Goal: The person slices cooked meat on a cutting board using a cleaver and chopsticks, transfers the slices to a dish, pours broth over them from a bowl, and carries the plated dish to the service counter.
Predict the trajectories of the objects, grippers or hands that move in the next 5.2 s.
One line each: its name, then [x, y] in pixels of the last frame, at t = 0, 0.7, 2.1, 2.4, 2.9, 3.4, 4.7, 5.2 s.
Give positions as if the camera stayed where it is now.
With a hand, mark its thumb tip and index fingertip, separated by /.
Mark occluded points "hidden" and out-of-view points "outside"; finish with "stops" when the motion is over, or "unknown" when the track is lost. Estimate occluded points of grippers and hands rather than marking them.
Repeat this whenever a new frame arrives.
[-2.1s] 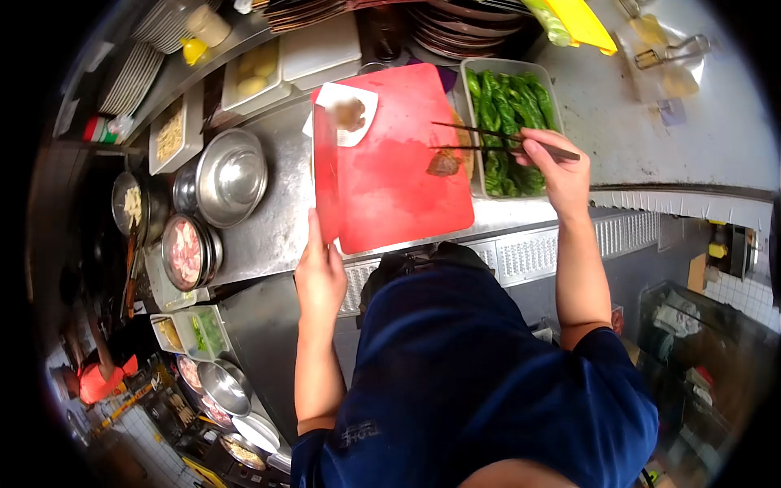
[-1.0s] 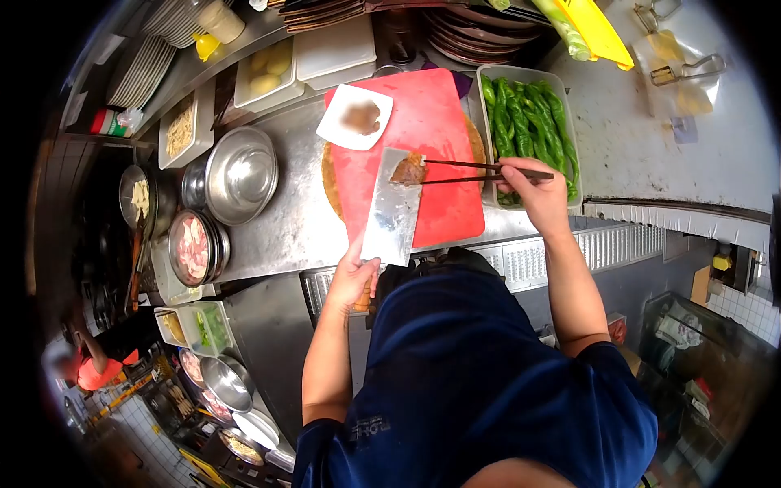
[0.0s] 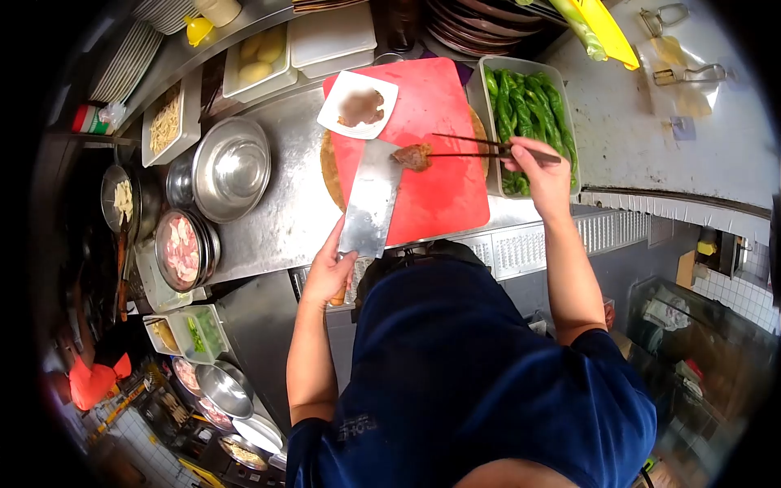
steel cleaver with wooden handle: [371, 205] [379, 188] [386, 177] [387, 169] [396, 172] [397, 171] [411, 161] [416, 164]
pair of dark chopsticks: [491, 150] [487, 169] [483, 165] [488, 164] [472, 160] [469, 154] [478, 159] [490, 161]
chunk of cooked meat: [412, 156] [412, 156] [416, 170] [417, 168] [418, 172] [418, 172] [427, 171] [434, 168]
left hand: [355, 255]/[343, 221] [359, 263]/[361, 221] [378, 256]/[372, 213] [382, 248]/[374, 205] [396, 257]/[385, 213] [395, 258]/[386, 215] [383, 247]/[389, 194] [384, 248]/[388, 199]
right hand: [516, 148]/[510, 138] [502, 169]/[498, 162] [509, 155]/[502, 154] [506, 164]/[500, 155] [477, 157]/[475, 153] [480, 151]/[480, 147] [492, 159]/[488, 153] [498, 159]/[497, 156]

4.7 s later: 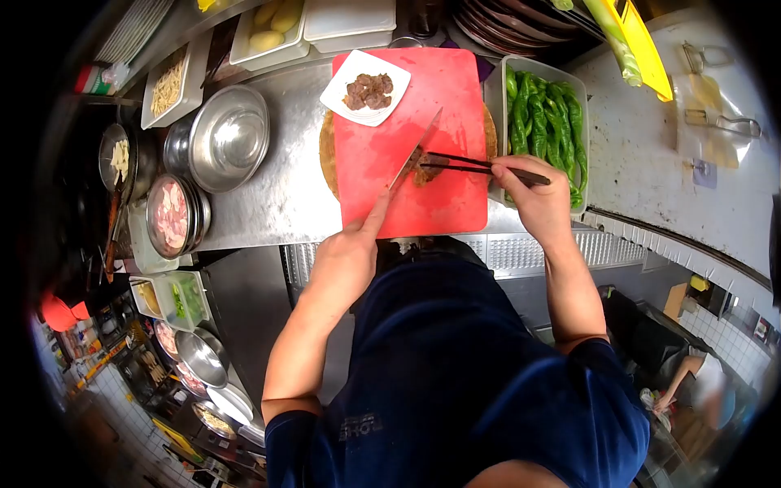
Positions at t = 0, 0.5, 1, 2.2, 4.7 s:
steel cleaver with wooden handle: [411, 159] [416, 162] [427, 155] [436, 156] hidden
left hand: [369, 245]/[382, 191] [370, 246]/[382, 195] [369, 232]/[391, 182] [388, 222]/[413, 176] unknown

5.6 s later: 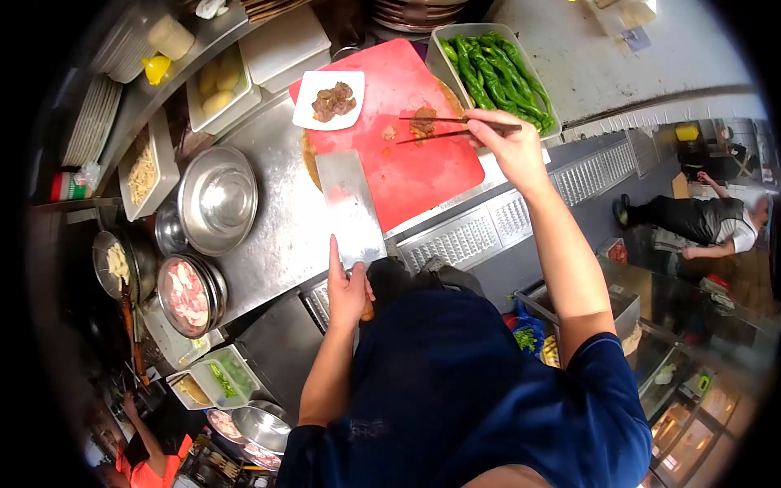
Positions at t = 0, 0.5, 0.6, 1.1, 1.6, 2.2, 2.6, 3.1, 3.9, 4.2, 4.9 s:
steel cleaver with wooden handle: [349, 211] [372, 190] [378, 186] [388, 183] [391, 181] [348, 164] [328, 125] [364, 163] [367, 157] stops
pair of dark chopsticks: [459, 126] [445, 113] [447, 112] [457, 106] [450, 109] [413, 69] [475, 68] [504, 121] [529, 146] [511, 141] [490, 143]
white square dish: [330, 100] [330, 100] [330, 100] [330, 100] [330, 100] [330, 100] [330, 100] [330, 100] [329, 98] [318, 111] [324, 143]
small slice of cooked meat: [389, 133] [389, 133] [389, 133] [389, 133] [393, 133] [334, 107] hidden hidden hidden hidden hidden
left hand: [358, 265]/[327, 236] [385, 239]/[353, 215] [395, 235]/[362, 214] [413, 227]/[378, 210] [416, 227]/[382, 206] [386, 218]/[340, 198] [363, 203]/[334, 164] [361, 231]/[371, 192] [304, 116]/[308, 112] [293, 135]/[299, 129] [301, 172]/[307, 163]
right hand: [470, 123]/[464, 113] [456, 107]/[450, 102] [457, 106]/[451, 100] [464, 102]/[456, 96] [458, 107]/[452, 101] [424, 68]/[418, 63] [489, 65]/[481, 57] [524, 115]/[517, 108] [569, 132]/[548, 136] [535, 115]/[519, 132] [512, 146]/[511, 140]

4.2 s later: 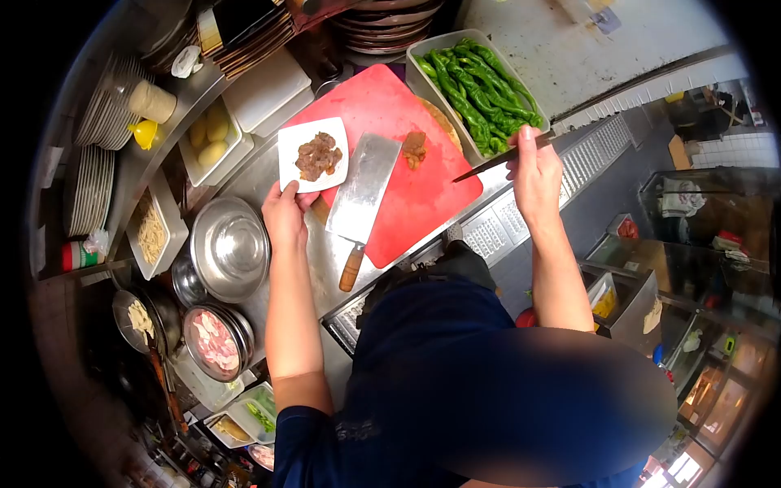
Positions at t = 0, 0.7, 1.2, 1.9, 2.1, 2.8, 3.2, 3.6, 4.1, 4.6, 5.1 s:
pair of dark chopsticks: [503, 157] [484, 161] [469, 159] [561, 189] [617, 215] [685, 211] [692, 186] [690, 138] [668, 76] [649, 47] [678, 67]
white square dish: [314, 155] [325, 187] [329, 195] [490, 200] [578, 211] [670, 176] [686, 144] [682, 114] [670, 88] [667, 68] [675, 64]
chunk of cooked meat: [414, 149] [414, 149] [423, 148] [505, 159] [572, 181] [671, 194] [680, 173] [677, 126] [653, 62] hidden hidden
left hand: [294, 181]/[298, 174] [309, 217]/[313, 207] [311, 226]/[314, 215] [455, 224]/[454, 215] [551, 222]/[549, 215] [662, 169]/[660, 169] [680, 137]/[678, 138] [677, 111]/[675, 111] [665, 88]/[664, 88] [665, 72]/[661, 70] [674, 67]/[671, 66]
right hand: [521, 129]/[509, 146] [505, 161]/[503, 153] [495, 160]/[490, 159] [583, 202]/[577, 201] [631, 229]/[627, 228] [689, 228]/[687, 227] [697, 201]/[695, 200] [695, 149]/[694, 149] [673, 84]/[671, 83] [647, 42]/[646, 43] [678, 60]/[674, 61]

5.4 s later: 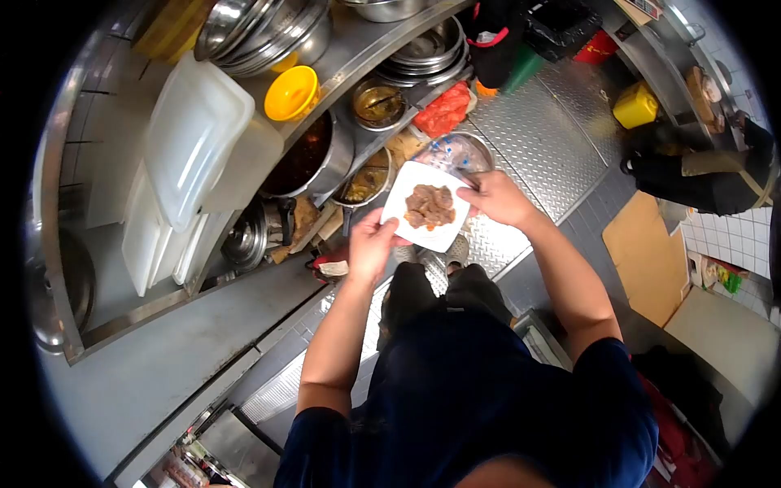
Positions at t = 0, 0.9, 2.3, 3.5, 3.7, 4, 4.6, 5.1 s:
pair of dark chopsticks: [471, 183] [526, 213] [428, 179] [426, 158] [426, 159] [424, 162] [462, 192] [517, 202]
white square dish: [426, 207] [475, 181] [387, 159] [396, 156] [395, 158] [391, 163] [412, 162] [457, 175]
small yellow bowl: [293, 94] [335, 165] [296, 160] [371, 145] [368, 147] [363, 153] [290, 97] [288, 100]
left hand: [395, 218]/[401, 210] [333, 182]/[333, 184] [298, 178]/[291, 173] [362, 178]/[361, 169] [360, 181]/[359, 172] [351, 190]/[349, 181] [306, 121]/[296, 126] [350, 191]/[329, 173]
right hand: [456, 191]/[464, 197] [509, 187]/[505, 193] [411, 165]/[413, 169] [414, 159]/[415, 168] [416, 162]/[417, 165] [411, 165]/[411, 180] [442, 168]/[439, 171] [492, 179]/[490, 182]

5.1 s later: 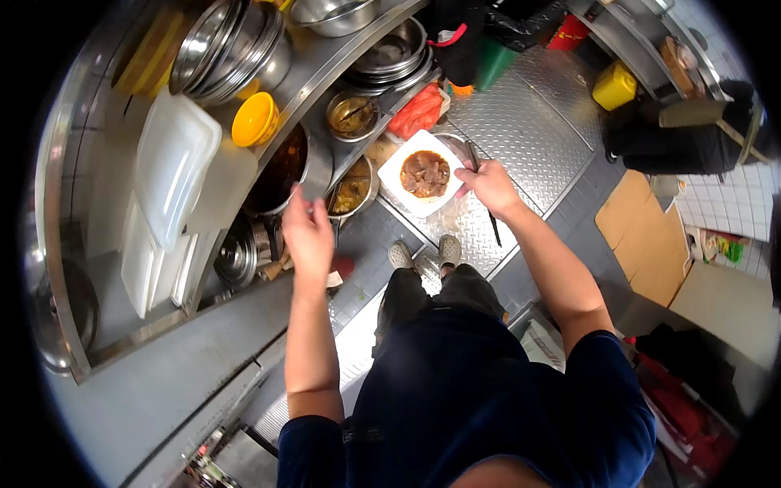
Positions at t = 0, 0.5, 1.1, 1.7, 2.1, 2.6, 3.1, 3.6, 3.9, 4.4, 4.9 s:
pair of dark chopsticks: [484, 193] [422, 238] [279, 340] [254, 452] [238, 469] outside outside [195, 478] [185, 470] [164, 438] hidden
white square dish: [422, 173] [370, 268] [290, 392] [298, 464] outside outside outside outside outside [212, 482] hidden
left hand: [319, 201]/[299, 185] [338, 287]/[343, 275] [293, 408]/[292, 398] [311, 473]/[308, 468] outside outside outside outside outside outside/[216, 486] outside
right hand: [456, 173]/[456, 176] [388, 246]/[392, 240] [284, 350]/[292, 343] [249, 450]/[252, 449] [238, 467]/[238, 468] [238, 486]/outside [225, 487]/outside [199, 477]/[197, 480] [190, 471]/[188, 473] [167, 439]/[166, 439] [165, 412]/[160, 411]

